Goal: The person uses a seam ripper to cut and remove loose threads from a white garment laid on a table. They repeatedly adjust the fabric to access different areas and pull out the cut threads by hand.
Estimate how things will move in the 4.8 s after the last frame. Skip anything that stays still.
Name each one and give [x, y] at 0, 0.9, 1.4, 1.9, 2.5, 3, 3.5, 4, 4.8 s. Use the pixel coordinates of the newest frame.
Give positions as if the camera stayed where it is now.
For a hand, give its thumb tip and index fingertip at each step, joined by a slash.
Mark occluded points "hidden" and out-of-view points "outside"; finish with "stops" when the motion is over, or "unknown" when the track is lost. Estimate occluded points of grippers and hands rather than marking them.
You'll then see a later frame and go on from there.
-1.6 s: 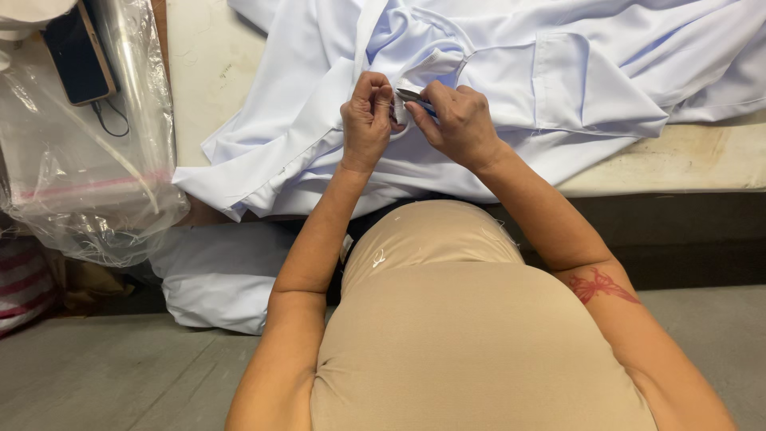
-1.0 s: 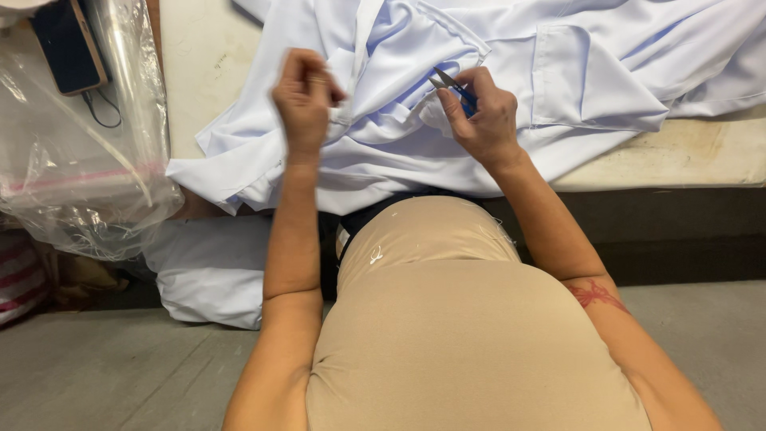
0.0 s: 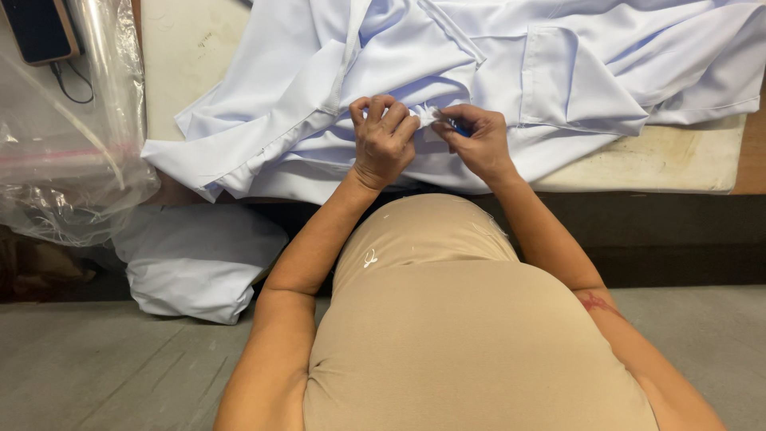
blue-handled thread snips: [457, 125] [485, 94] [481, 109] [469, 114] [468, 118] [491, 93] [467, 106] [441, 116] [461, 126]
left hand: [405, 128]/[412, 124] [442, 127]/[453, 111] [447, 126]/[461, 94] [445, 130]/[457, 97] [445, 130]/[458, 96] [303, 101]/[232, 45] [414, 133]/[396, 131] [420, 135]/[402, 112] [428, 132]/[434, 108]
right hand: [436, 126]/[437, 115] [461, 89]/[462, 92] [468, 110]/[492, 116] [458, 116]/[480, 120] [455, 122]/[484, 124] [461, 97]/[472, 94] [445, 113]/[448, 117] [427, 119]/[428, 120] [451, 124]/[459, 136]

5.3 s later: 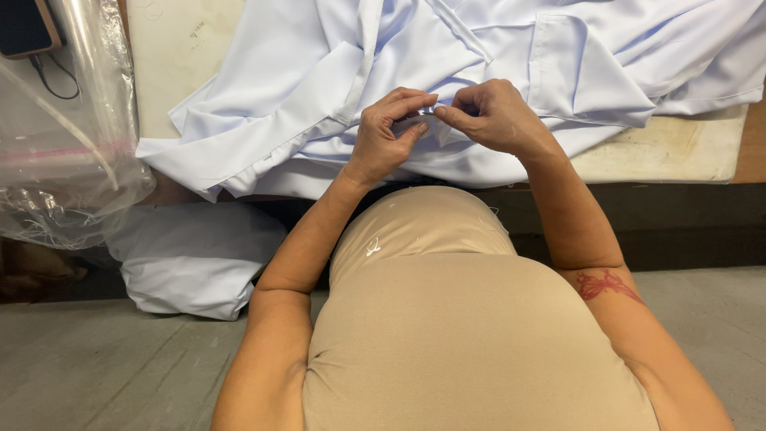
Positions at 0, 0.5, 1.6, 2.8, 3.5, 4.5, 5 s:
blue-handled thread snips: [450, 111] [543, 83] [508, 100] [529, 105] [412, 92] [606, 27] [494, 50]
white garment with pockets: [452, 79] [458, 78] [439, 78] [465, 77] [469, 74] [462, 81] [455, 79]
left hand: [424, 128]/[437, 97] [233, 70]/[159, 34] [369, 93]/[377, 61] [219, 20]/outside [347, 79]/[342, 81] [424, 83]/[397, 42] [353, 62]/[340, 46]
right hand: [438, 112]/[460, 131] [520, 82]/[527, 86] [499, 106]/[501, 103] [507, 105]/[508, 105] [407, 97]/[406, 86] [604, 14]/[600, 13] [487, 47]/[473, 62]

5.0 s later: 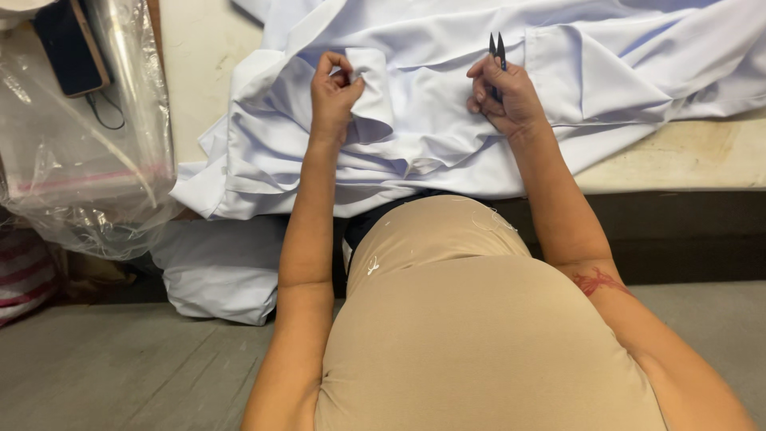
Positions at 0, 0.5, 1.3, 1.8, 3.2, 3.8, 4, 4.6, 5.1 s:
blue-handled thread snips: [498, 62] [592, 42] [593, 124] [575, 97] [507, 100] [510, 100] [511, 100] [534, 99] [518, 122]
white garment with pockets: [461, 93] [448, 90] [458, 108] [464, 107] [445, 97] stops
left hand: [362, 84]/[349, 70] [283, 98]/[292, 65] [355, 192]/[366, 159] [519, 78]/[511, 65] [491, 65]/[487, 70] [498, 66]/[493, 69] [494, 59]/[490, 65] [496, 70]/[494, 76] [500, 101]/[496, 104]
right hand: [491, 59]/[478, 75] [570, 44]/[560, 57] [584, 126]/[591, 122] [567, 80]/[558, 90] [497, 92]/[501, 104] [499, 90]/[503, 103] [500, 89]/[505, 105] [522, 96]/[534, 105] [506, 121]/[523, 131]

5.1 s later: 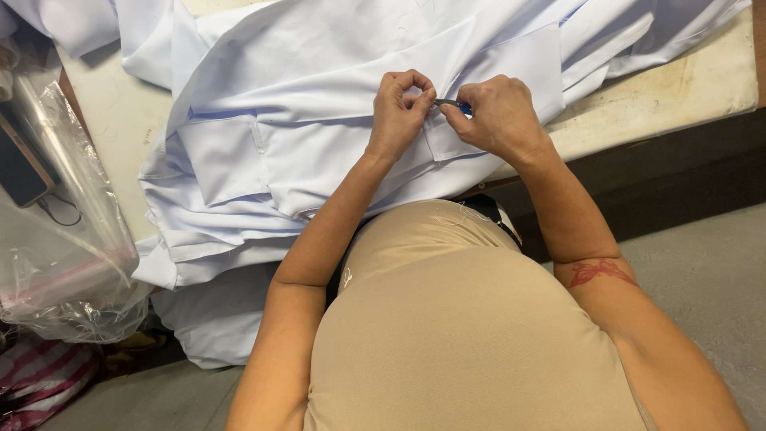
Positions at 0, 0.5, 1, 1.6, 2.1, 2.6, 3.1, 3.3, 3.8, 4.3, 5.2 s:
blue-handled thread snips: [458, 107] [474, 88] [498, 84] [478, 103] [465, 102] [465, 98] [460, 97] [481, 71] [483, 67] [473, 71] [449, 81]
white garment with pockets: [381, 102] [380, 104] [380, 104] [387, 113] [384, 109] [384, 108] [383, 105] [364, 92] stops
left hand: [435, 90]/[433, 94] [407, 77]/[405, 81] [397, 37]/[403, 17] [438, 88]/[441, 87] [431, 80]/[434, 78] [430, 76]/[435, 71] [430, 74]/[433, 68] [411, 53]/[412, 43] [404, 96]/[416, 90] [367, 60]/[368, 63] [403, 68]/[397, 78]
right hand: [445, 109]/[467, 114] [460, 93]/[478, 96] [483, 82]/[490, 93] [463, 97]/[472, 105] [448, 98]/[458, 105] [447, 91]/[455, 99] [444, 89]/[452, 98] [467, 66]/[470, 80] [466, 60]/[471, 75] [457, 65]/[465, 77] [435, 82]/[446, 86]

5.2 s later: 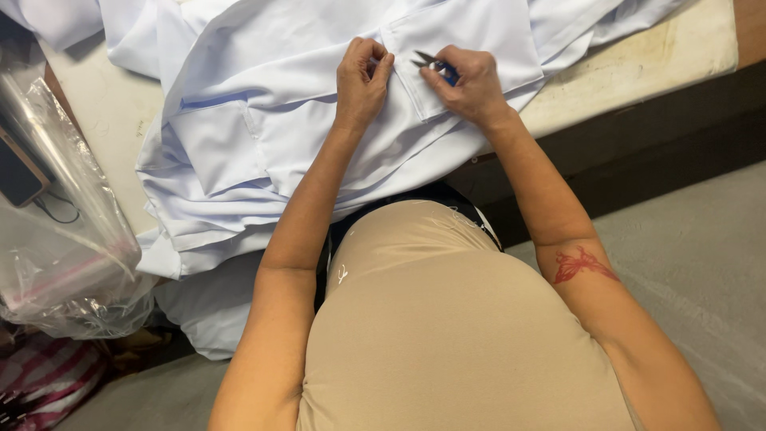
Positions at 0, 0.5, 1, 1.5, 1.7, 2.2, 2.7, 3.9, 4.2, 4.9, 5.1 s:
blue-handled thread snips: [439, 68] [425, 80] [422, 76] [414, 78] [413, 78] [425, 69] [422, 79] [467, 43] [453, 77] [455, 100] [448, 109]
left hand: [392, 57]/[385, 67] [395, 55]/[389, 65] [389, 53]/[385, 64] [378, 53]/[377, 63] [377, 53]/[375, 62] [383, 67]/[383, 67] [372, 44]/[369, 49] [421, 110]/[420, 107] [405, 90]/[403, 96] [416, 100]/[414, 103] [413, 98]/[409, 102]
right hand: [424, 70]/[436, 74] [412, 79]/[423, 80] [408, 78]/[420, 81] [399, 75]/[413, 81] [398, 78]/[413, 82] [409, 65]/[420, 76] [407, 75]/[418, 80] [459, 46]/[458, 57] [439, 85]/[446, 77] [441, 107]/[454, 103] [435, 117]/[449, 108]

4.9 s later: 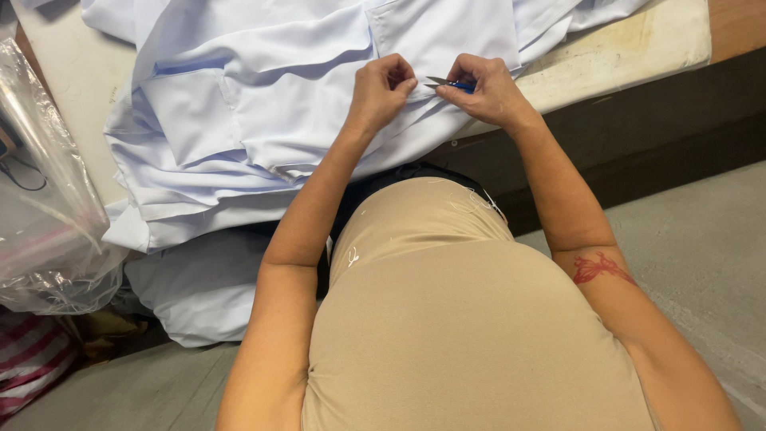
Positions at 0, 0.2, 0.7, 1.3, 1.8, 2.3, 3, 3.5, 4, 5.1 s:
blue-handled thread snips: [455, 85] [447, 93] [446, 92] [431, 67] [436, 89] [430, 98] [441, 88] [525, 34] hidden [539, 69]
white garment with pockets: [337, 54] [337, 54] [337, 54] [337, 54] [337, 54] [337, 54] [337, 54] [337, 54] hidden [360, 74]
left hand: [415, 83]/[413, 86] [412, 81]/[409, 84] [416, 84]/[414, 87] [393, 102]/[393, 91] [393, 95]/[391, 95] [393, 96]/[390, 97] [383, 132]/[382, 130] [422, 132]/[416, 79] [415, 127]/[416, 80] [472, 95]/[490, 52]
right hand: [440, 91]/[453, 88] [434, 101]/[448, 93] [431, 96]/[445, 93] [416, 66]/[425, 64] [421, 94]/[436, 92] [416, 102]/[430, 99] [427, 88]/[441, 88] [502, 29]/[526, 24] unknown

